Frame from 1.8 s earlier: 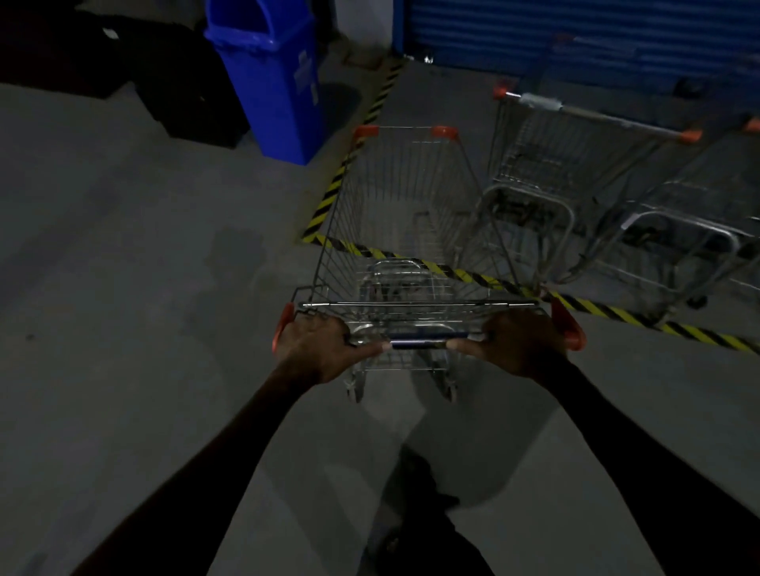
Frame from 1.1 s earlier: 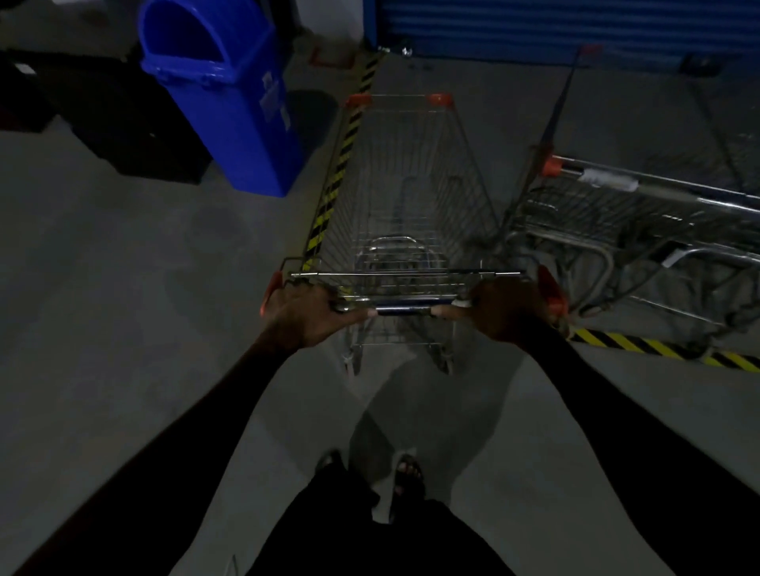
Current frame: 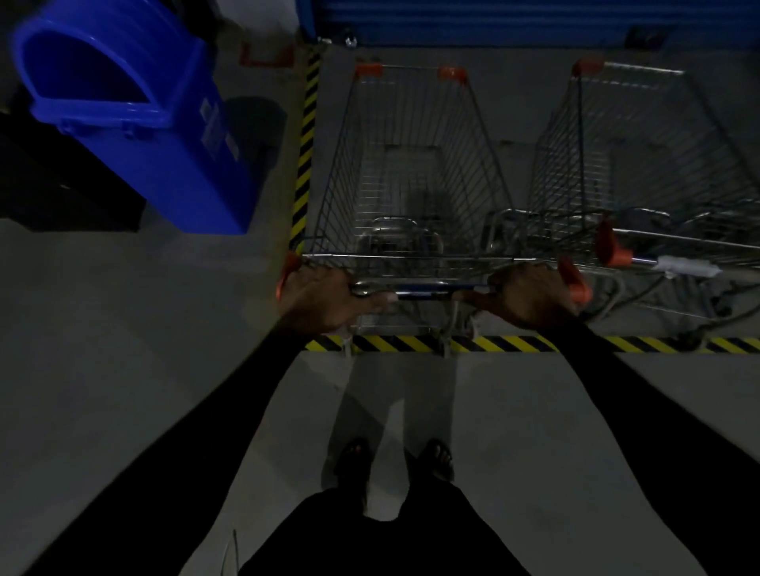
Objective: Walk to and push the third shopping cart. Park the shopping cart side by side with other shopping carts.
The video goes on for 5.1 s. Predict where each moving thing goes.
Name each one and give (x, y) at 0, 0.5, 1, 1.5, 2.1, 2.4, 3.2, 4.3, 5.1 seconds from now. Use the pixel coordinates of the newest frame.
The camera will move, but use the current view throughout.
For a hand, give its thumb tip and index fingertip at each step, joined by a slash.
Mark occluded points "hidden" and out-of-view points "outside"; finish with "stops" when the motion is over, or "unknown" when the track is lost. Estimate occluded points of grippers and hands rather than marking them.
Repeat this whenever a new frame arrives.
wire shopping cart with orange corners: (410, 196) (454, 163) (441, 150) (429, 149) (698, 187) stops
wire shopping cart with one orange front corner: (653, 184) (653, 184) (653, 184) (653, 184) (653, 184) (653, 184) (653, 184) (653, 184) (628, 199)
left hand: (393, 295)/(351, 306) (408, 249)/(363, 260) (401, 237)/(352, 253) (394, 234)/(347, 249) (431, 276)/(421, 260) (561, 366)/(551, 352) outside outside outside/(758, 259)
right hand: (460, 291)/(508, 306) (457, 248)/(493, 267) (452, 236)/(495, 256) (449, 234)/(499, 251) (539, 263)/(561, 231) (666, 389)/(684, 386) outside outside outside

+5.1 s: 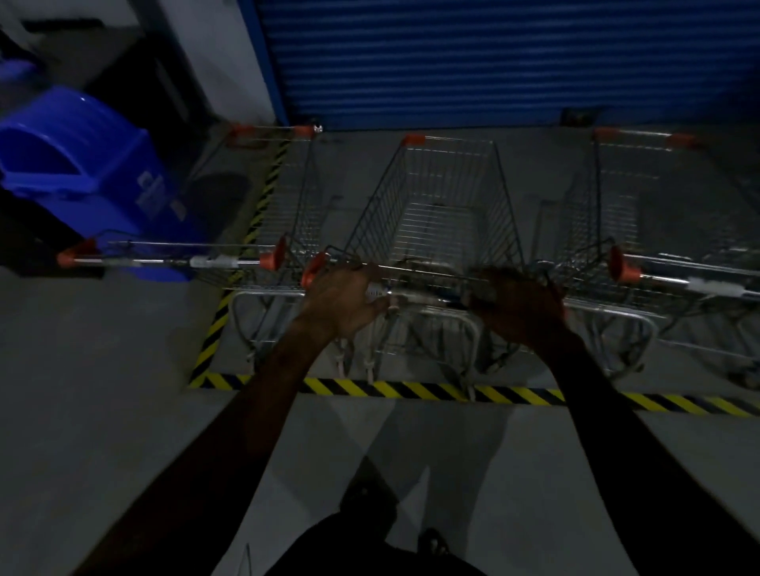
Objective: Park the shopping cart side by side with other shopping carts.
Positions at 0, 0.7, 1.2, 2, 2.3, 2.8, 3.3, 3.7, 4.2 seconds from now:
wire shopping cart with one orange front corner: (437, 243) (432, 236) (432, 265) (428, 259) (418, 234) (416, 220) (416, 212) stops
left hand: (396, 296)/(381, 278) (378, 294)/(331, 305) (375, 353)/(334, 353) (383, 346)/(332, 349) (378, 314)/(341, 311) (378, 287)/(334, 293) (377, 275)/(336, 280) stops
right hand: (455, 286)/(475, 272) (437, 309)/(480, 315) (457, 370)/(496, 374) (450, 356)/(496, 366) (441, 319)/(483, 327) (434, 294)/(476, 303) (432, 281)/(472, 288) stops

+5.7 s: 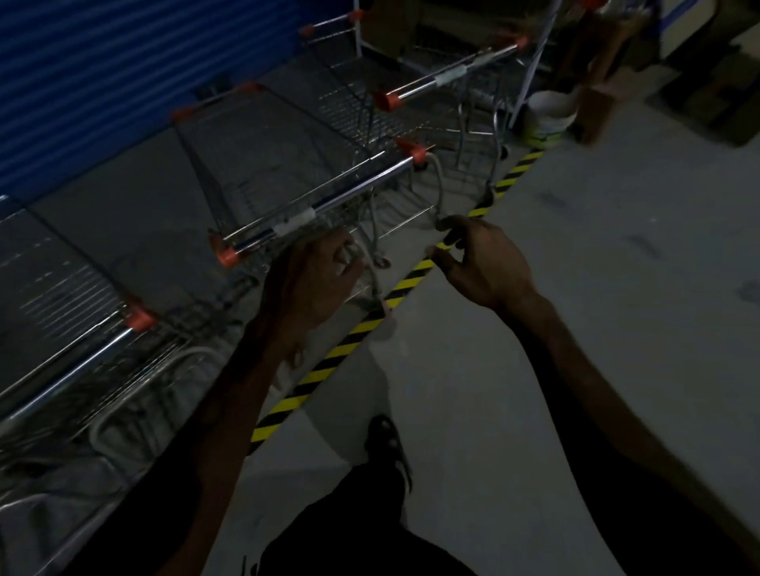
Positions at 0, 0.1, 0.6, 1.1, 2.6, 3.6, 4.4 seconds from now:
wire shopping cart with orange corners: (291, 178) (291, 178) (280, 180) (301, 218) (279, 217) (242, 192) (238, 192)
left hand: (365, 259)/(351, 252) (345, 236)/(332, 232) (297, 220)/(287, 239) (392, 276)/(359, 323) (338, 272)/(309, 317) (274, 244)/(242, 278) (280, 233)/(250, 271)
right hand: (422, 248)/(436, 229) (404, 233)/(414, 210) (348, 195)/(363, 189) (439, 236)/(454, 226) (387, 236)/(414, 227) (315, 206)/(342, 194) (322, 196)/(354, 183)

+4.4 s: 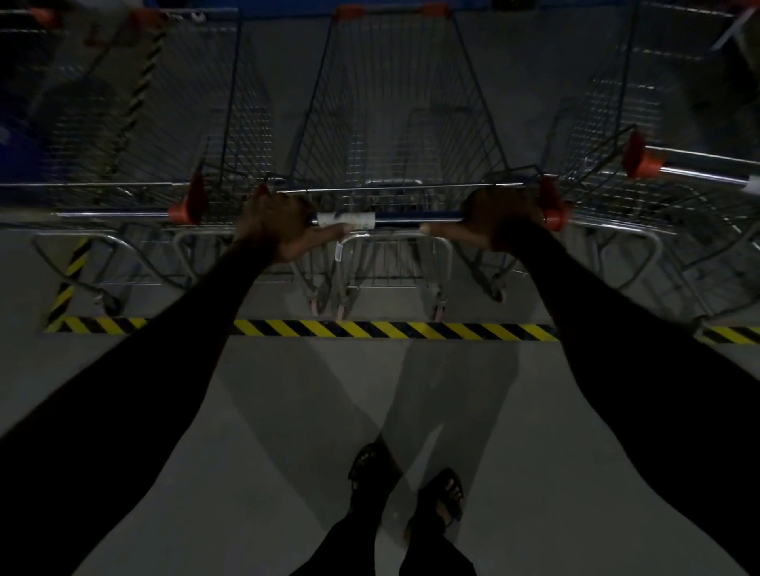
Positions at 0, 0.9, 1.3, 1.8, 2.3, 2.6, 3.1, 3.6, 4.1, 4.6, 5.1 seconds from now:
wire shopping cart with orange corners: (677, 119) (677, 119) (677, 119) (677, 119) (677, 119) (677, 119) (677, 119) (719, 145) outside outside outside
left hand: (352, 230)/(303, 239) (350, 225)/(302, 231) (369, 218)/(332, 219) (609, 305)/(619, 274) outside outside outside outside/(719, 208) outside outside outside/(693, 430)
right hand: (425, 227)/(480, 238) (427, 218)/(478, 230) (434, 218)/(467, 221) (717, 349)/(753, 331) outside outside outside outside outside outside outside

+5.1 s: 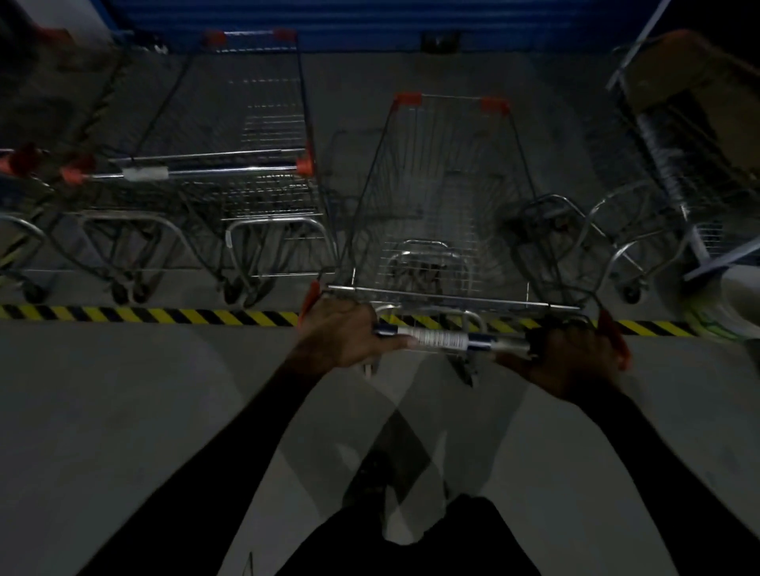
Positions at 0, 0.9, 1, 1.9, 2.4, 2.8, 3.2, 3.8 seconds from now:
wire shopping cart with orange corners: (449, 220) (437, 142) (434, 139) (431, 135) (429, 136) (425, 142) (427, 138) (387, 143)
left hand: (418, 340)/(370, 328) (428, 186)/(389, 204) (425, 181)/(397, 189) (417, 170)/(375, 189) (414, 161)/(380, 180) (419, 156)/(395, 161) (438, 160)/(423, 164) (719, 230)/(690, 222)
right hand: (494, 359)/(533, 356) (483, 201)/(518, 202) (479, 196)/(509, 206) (471, 176)/(499, 181) (473, 164)/(499, 182) (470, 153)/(492, 168) (506, 148)/(518, 154) outside

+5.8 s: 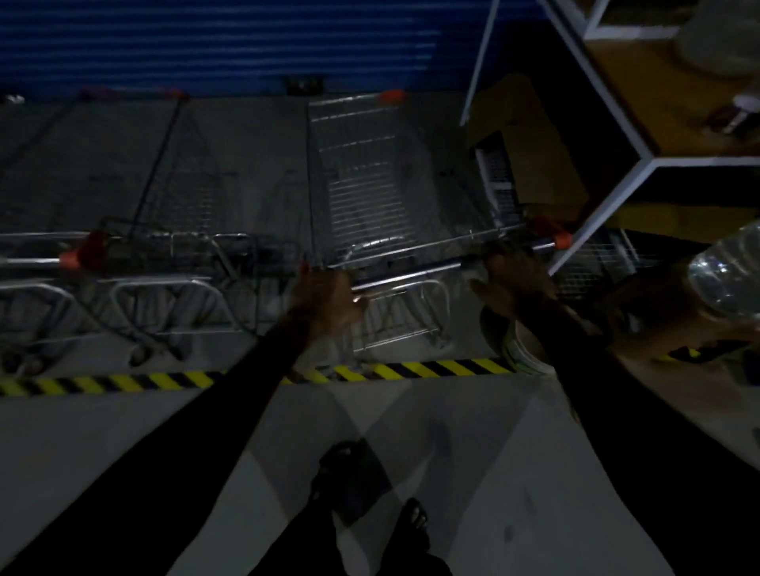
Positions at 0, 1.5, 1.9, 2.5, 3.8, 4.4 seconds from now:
wire shopping cart with one orange front corner: (392, 208) (225, 348) (262, 272) (326, 192) (245, 168) (243, 172)
right hand: (477, 287)/(477, 255) (247, 551)/(336, 515) (308, 404)/(373, 412) (349, 281)/(390, 295) (275, 248)/(308, 254) (284, 255)/(319, 273)

